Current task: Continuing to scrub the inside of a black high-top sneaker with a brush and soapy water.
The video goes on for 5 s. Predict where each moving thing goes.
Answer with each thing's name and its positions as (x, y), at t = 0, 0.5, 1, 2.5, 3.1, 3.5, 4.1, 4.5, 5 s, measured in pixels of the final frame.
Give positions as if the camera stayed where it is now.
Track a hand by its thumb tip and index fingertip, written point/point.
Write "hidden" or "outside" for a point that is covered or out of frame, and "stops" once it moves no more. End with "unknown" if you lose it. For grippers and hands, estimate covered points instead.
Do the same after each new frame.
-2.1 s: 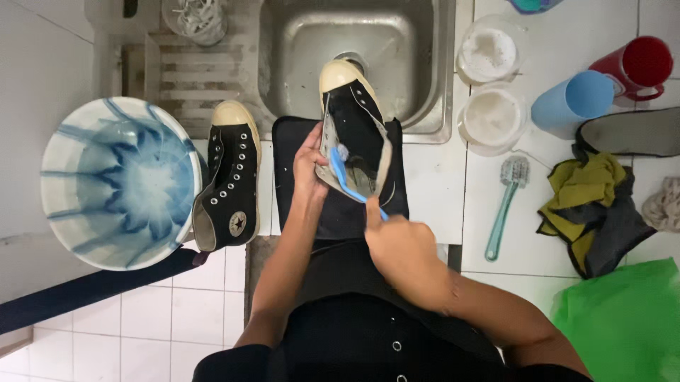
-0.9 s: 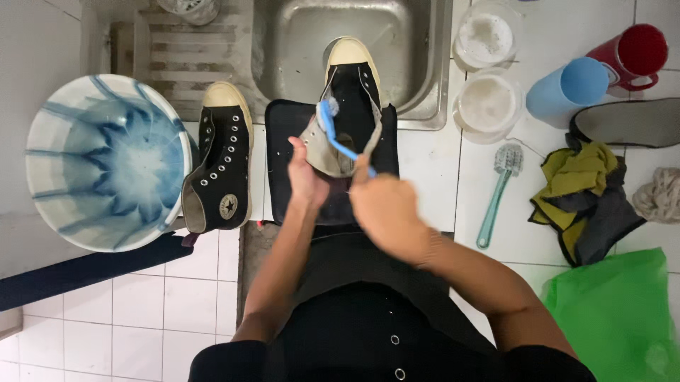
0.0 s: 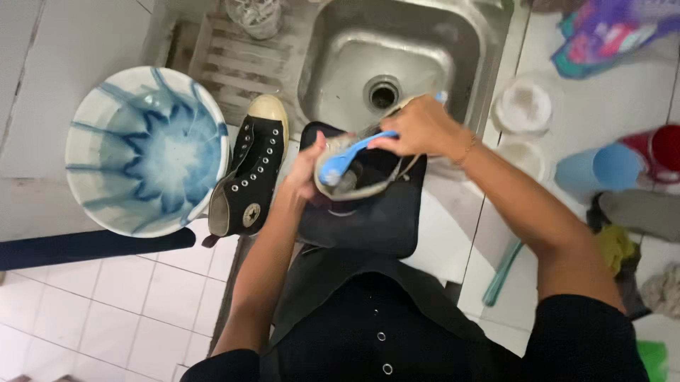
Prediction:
blue long-handled brush: (377, 137) (358, 127) (356, 94) (374, 94) (372, 91) (354, 108) (376, 96) (390, 98) (377, 109)
left hand: (326, 132)/(355, 138) (325, 133)/(353, 141) (326, 135)/(350, 149) (324, 136)/(353, 143) (324, 137)/(354, 144) (320, 137)/(350, 146) (308, 121)/(349, 137) (332, 111)/(364, 126) (335, 111)/(364, 129)
right hand: (374, 150)/(401, 135) (358, 135)/(378, 123) (346, 124)/(372, 103) (353, 120)/(389, 107) (351, 120)/(389, 102) (343, 127)/(380, 106) (362, 116)/(400, 92) (374, 119)/(415, 104) (357, 128)/(390, 124)

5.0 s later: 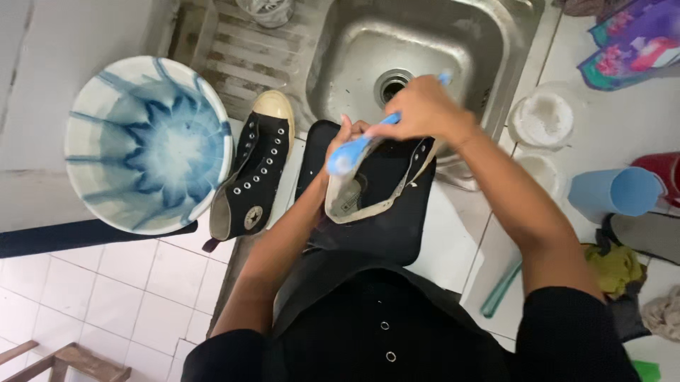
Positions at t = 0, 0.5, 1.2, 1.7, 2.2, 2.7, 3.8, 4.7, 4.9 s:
black high-top sneaker: (380, 175) (381, 177) (381, 174) (379, 174) (376, 177) (373, 174) (373, 176) (396, 188) (394, 180)
blue long-handled brush: (388, 121) (393, 117) (426, 112) (385, 125) (385, 124) (372, 129) (372, 152) (560, 203) (539, 193)
left hand: (344, 118)/(373, 138) (349, 118)/(371, 142) (336, 176)/(322, 187) (332, 168)/(339, 177) (338, 171)/(342, 171) (334, 167)/(337, 170) (326, 220)/(321, 218) (340, 177)/(321, 175) (359, 172)/(359, 137)
right hand: (366, 140)/(401, 138) (368, 140)/(411, 129) (402, 126)/(446, 119) (366, 145)/(401, 127) (366, 143)/(396, 129) (355, 152)/(385, 137) (382, 179)/(393, 180) (512, 218)/(533, 232) (510, 214)/(520, 220)

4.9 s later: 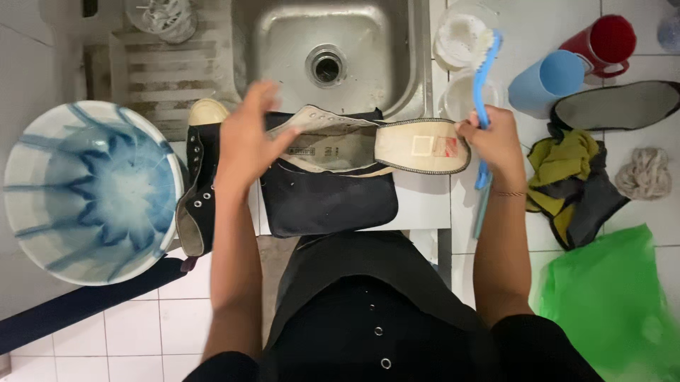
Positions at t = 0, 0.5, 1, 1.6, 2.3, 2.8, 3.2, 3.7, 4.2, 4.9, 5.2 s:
black high-top sneaker: (351, 143) (344, 143) (334, 153) (336, 159) (334, 158) (332, 159) (326, 144) (325, 139) (333, 135) (337, 137) (340, 131)
blue long-handled brush: (481, 104) (523, 155) (467, 183) (458, 184) stops
teal scrub brush: (482, 210) (482, 210) (482, 210) (546, 162) (495, 113) (419, 120) (314, 174) (300, 174) (312, 160) (312, 156) (312, 150)
left hand: (303, 136)/(289, 101) (365, 135)/(360, 127) (320, 140)/(314, 139) (303, 150)/(281, 126) (363, 237)/(290, 194) (304, 191)/(334, 173) (370, 241)/(312, 174) (372, 224)/(316, 170) (353, 230)/(341, 205) (362, 211)/(363, 205) (357, 213)/(353, 218)
right hand: (464, 133)/(474, 134) (502, 166)/(505, 167) (464, 194)/(470, 186) (529, 187)/(538, 177) (491, 134)/(502, 128) (457, 164)/(449, 132) (339, 193)/(343, 183) (329, 194)/(338, 191) (348, 192)/(351, 180) (341, 187)/(345, 193) (336, 177)/(338, 181)

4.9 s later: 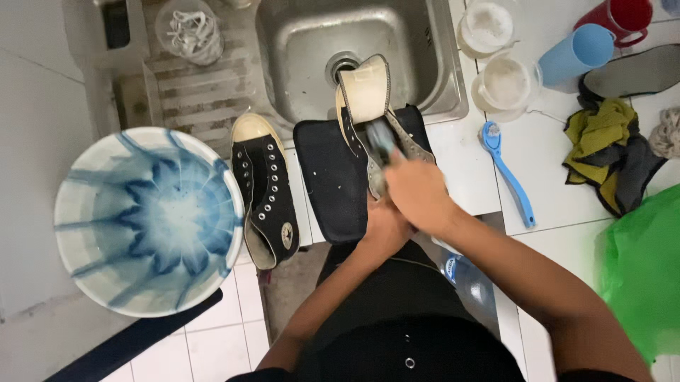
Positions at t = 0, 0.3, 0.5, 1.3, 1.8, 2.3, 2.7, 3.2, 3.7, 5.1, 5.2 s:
black high-top sneaker: (376, 136) (377, 130) (378, 130) (397, 127) (380, 102) (353, 91) (352, 92) (360, 89) (358, 92) (357, 100) (353, 97)
teal scrub brush: (389, 150) (390, 143) (391, 133) (425, 125) (387, 71) (382, 106) (374, 105) (370, 69) (395, 112) (370, 72) (386, 115)
left hand: (416, 205)/(415, 198) (409, 207)/(405, 213) (416, 224)/(411, 217) (349, 78)/(376, 76) (341, 67)/(354, 73) (298, 76)/(315, 66) (309, 79)/(334, 48) (319, 69)/(327, 58) (328, 71)/(331, 48) (309, 87)/(314, 66) (307, 86)/(310, 65)
right hand: (399, 182)/(403, 187) (393, 173)/(395, 176) (396, 164)/(399, 159) (442, 151)/(433, 132) (415, 105)/(392, 74) (408, 131)/(386, 111) (391, 116)/(375, 95) (395, 105)/(374, 79) (417, 133)/(397, 117) (394, 113)/(375, 92) (410, 139)/(388, 120)

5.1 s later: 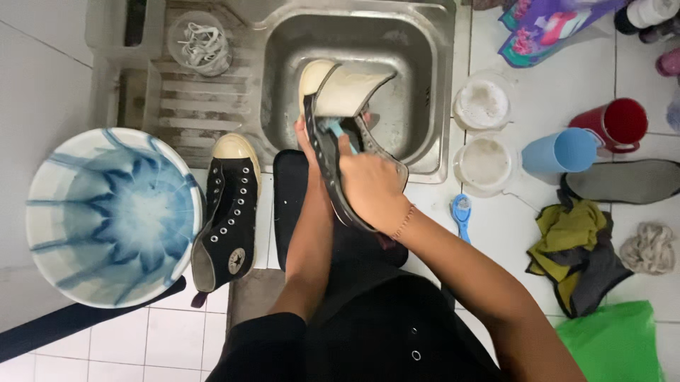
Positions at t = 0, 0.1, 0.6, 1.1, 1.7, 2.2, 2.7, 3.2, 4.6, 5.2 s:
black high-top sneaker: (342, 143) (337, 141) (336, 138) (321, 138) (328, 132) (333, 133) (341, 155) (340, 150) (351, 146) (332, 150)
teal scrub brush: (340, 134) (347, 177) (347, 133) (353, 166) (365, 167) (357, 137) (355, 141) (364, 166) (361, 159) (474, 155)
left hand: (298, 122)/(308, 104) (294, 123)/(303, 104) (288, 107)/(314, 96) (273, 126)/(289, 108) (275, 114)/(290, 107) (283, 110)/(288, 115) (297, 116)/(319, 117) (292, 119)/(313, 116) (305, 115)/(351, 94) (282, 129)/(345, 96)
right hand: (356, 176)/(346, 150) (365, 204)/(352, 179) (363, 173)/(355, 154) (370, 187)/(371, 195) (399, 204)/(381, 179) (389, 183)/(373, 161) (384, 177)/(370, 155) (393, 209)/(379, 184) (386, 200)/(374, 167) (466, 215)/(461, 205)

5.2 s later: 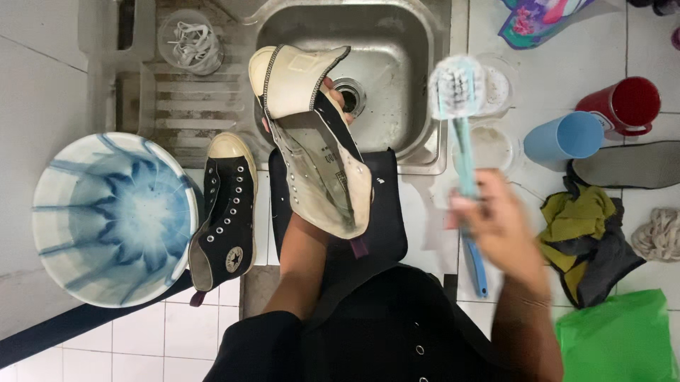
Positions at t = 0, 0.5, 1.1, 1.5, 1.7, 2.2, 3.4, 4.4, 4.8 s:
black high-top sneaker: (317, 143) (320, 144) (337, 177) (336, 177) (336, 177) (332, 173) (332, 165) stops
teal scrub brush: (463, 143) (389, 81) (307, 105) (504, 173) (498, 160) (503, 165) (334, 171) (330, 147) (325, 153)
left hand: (264, 123)/(328, 86) (212, 158)/(242, 112) (330, 231)/(322, 217) (303, 241)/(268, 231) (337, 227)/(313, 206) (354, 245)/(350, 222) (371, 247)/(364, 225) (366, 249)/(361, 232) (372, 245)/(359, 233)
right hand: (455, 207)/(451, 196) (398, 129)/(403, 130) (341, 120)/(343, 115) (507, 194)/(517, 180) (506, 191)/(513, 178) (509, 192)/(516, 179) (344, 204)/(341, 190) (341, 183)/(341, 176) (339, 190)/(332, 175)

